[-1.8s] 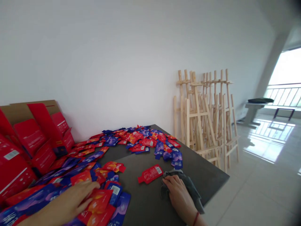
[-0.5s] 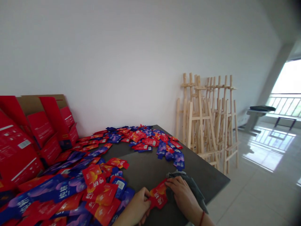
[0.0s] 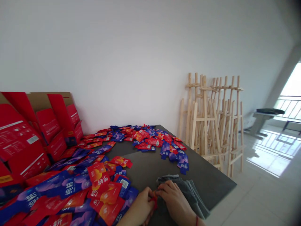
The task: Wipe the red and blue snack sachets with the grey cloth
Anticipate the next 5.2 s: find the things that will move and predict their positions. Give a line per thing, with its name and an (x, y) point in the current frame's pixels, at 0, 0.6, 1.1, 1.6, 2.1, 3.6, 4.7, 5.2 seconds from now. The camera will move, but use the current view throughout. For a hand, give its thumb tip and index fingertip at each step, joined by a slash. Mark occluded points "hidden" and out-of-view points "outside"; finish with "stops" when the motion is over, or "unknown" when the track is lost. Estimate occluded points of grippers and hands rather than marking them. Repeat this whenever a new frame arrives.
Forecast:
grey cloth: (187, 193) (187, 195) (199, 189) (196, 187) (192, 180) (194, 187) (192, 191) (195, 188)
red snack sachet: (155, 199) (157, 196) (163, 194) (164, 190) (164, 191) (83, 174) stops
blue snack sachet: (183, 166) (183, 166) (183, 166) (183, 166) (183, 166) (183, 166) (159, 187) (161, 188)
right hand: (160, 198)/(152, 195) (167, 208)/(158, 204) (185, 194)/(173, 187) (182, 183)/(172, 175) (178, 179)/(169, 174) (176, 189)/(165, 181) (173, 195)/(160, 188) (178, 190)/(167, 176)

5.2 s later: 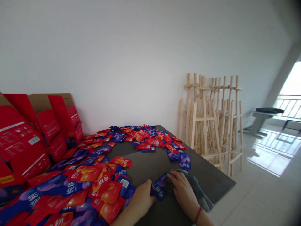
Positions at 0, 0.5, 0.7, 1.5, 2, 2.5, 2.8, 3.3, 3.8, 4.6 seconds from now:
grey cloth: (194, 187) (182, 190) (184, 187) (188, 196) (194, 189) (187, 185) (189, 187) (192, 199) (194, 194) (194, 196)
blue snack sachet: (160, 187) (155, 188) (153, 188) (160, 184) (160, 187) (159, 188) (164, 181) (157, 201) stops
left hand: (153, 202)/(153, 189) (153, 196)/(150, 198) (150, 197)/(150, 199) (151, 194)/(152, 195) (151, 194)/(152, 194) (149, 193)/(151, 193) (150, 185)/(151, 187) (151, 212)/(149, 214) stops
right hand: (177, 189)/(166, 176) (164, 193)/(152, 187) (166, 192)/(154, 185) (166, 202)/(153, 196) (177, 188)/(166, 178) (174, 182)/(165, 176) (185, 185)/(175, 177) (172, 197)/(160, 190) (178, 195)/(166, 188) (171, 197)/(162, 192)

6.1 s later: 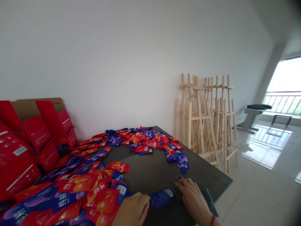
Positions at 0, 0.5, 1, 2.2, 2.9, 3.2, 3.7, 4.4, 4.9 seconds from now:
grey cloth: (200, 198) (199, 192) (201, 196) (200, 197) (197, 196) (183, 199) (197, 194) (197, 192) (190, 194)
blue snack sachet: hidden (90, 179) (99, 181) stops
blue snack sachet: (183, 166) (183, 166) (183, 166) (162, 189) (159, 196) (158, 197) (158, 197) (159, 196) (155, 197)
right hand: (187, 195)/(174, 185) (185, 195)/(174, 185) (183, 194)/(172, 185) (183, 200)/(169, 187) (181, 196)/(170, 185) (159, 198)/(148, 197) (180, 195)/(168, 185) (181, 191)/(170, 181) (173, 193)/(161, 186)

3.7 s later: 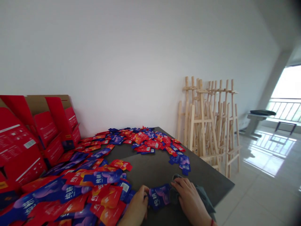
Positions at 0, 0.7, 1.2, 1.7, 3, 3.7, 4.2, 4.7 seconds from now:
grey cloth: (198, 196) (199, 194) (192, 196) (193, 193) (195, 186) (181, 195) (188, 209) (190, 194)
blue snack sachet: (159, 196) (160, 196) (157, 197) (164, 206) hidden (136, 174) stops
blue snack sachet: (184, 167) (184, 167) (184, 167) (184, 167) (184, 167) (162, 172) (166, 180) (160, 185)
left hand: (146, 198)/(151, 194) (146, 200)/(151, 196) (146, 200)/(151, 197) (151, 206)/(156, 213) unknown
right hand: (182, 196)/(169, 186) (182, 192)/(171, 182) (175, 194)/(162, 186) (176, 195)/(163, 183) (183, 181)/(178, 166) (163, 173)/(164, 169) (175, 194)/(177, 196) (172, 187)/(163, 179)

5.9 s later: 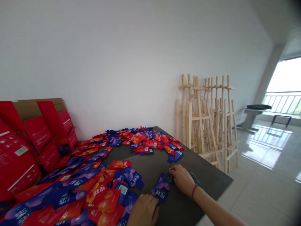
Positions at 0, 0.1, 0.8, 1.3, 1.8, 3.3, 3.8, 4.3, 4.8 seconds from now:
grey cloth: (192, 180) (195, 185) (200, 188) (192, 194) (186, 194) (197, 191) (198, 183) (189, 188) (189, 188)
blue snack sachet: (161, 188) (160, 189) (158, 180) (155, 196) (153, 198) (161, 195) (157, 186) (106, 174) (106, 177)
blue snack sachet: (175, 157) (175, 157) (175, 157) (175, 157) (175, 157) (175, 157) (175, 157) (174, 159) (155, 179)
left hand: (154, 209)/(160, 205) (154, 204)/(153, 189) (144, 188)/(150, 179) (143, 201)/(149, 206) (143, 203)/(148, 208) (146, 202)/(148, 208) (141, 191)/(144, 191) (97, 173)/(94, 177) (114, 184)/(115, 181)
right hand: (175, 176)/(169, 173) (176, 181)/(169, 176) (177, 179)/(169, 173) (169, 195)/(159, 192) (161, 191)/(155, 190) (179, 188)/(170, 183) (179, 179)/(172, 174) (174, 159)/(174, 154) (162, 177)/(160, 177)

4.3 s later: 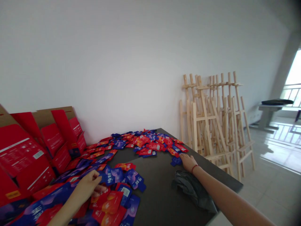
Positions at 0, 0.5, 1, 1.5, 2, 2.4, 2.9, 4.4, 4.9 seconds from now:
grey cloth: (193, 189) (193, 189) (191, 189) (185, 195) (192, 187) (187, 188) (189, 198) (185, 187) (191, 181)
blue snack sachet: (110, 176) (110, 179) (111, 182) (111, 182) (111, 182) (111, 182) (111, 182) (111, 182) hidden
blue snack sachet: (177, 161) (158, 182) (163, 192) (163, 185) (163, 193) (161, 195) (162, 190) (160, 197) (127, 182)
left hand: (102, 175)/(99, 179) (117, 185)/(118, 183) (151, 202)/(154, 195) (151, 205)/(155, 195) (152, 206)/(155, 199) (151, 204)/(155, 199) (151, 204)/(155, 199) (150, 205)/(154, 200) (124, 179)/(128, 182)
right hand: (178, 162)/(178, 156) (165, 180)/(163, 180) (181, 190)/(176, 175) (163, 199)/(156, 197) (184, 187)/(175, 179) (168, 187)/(163, 186) (171, 208)/(162, 203) (165, 193)/(159, 192) (184, 180)/(174, 176)

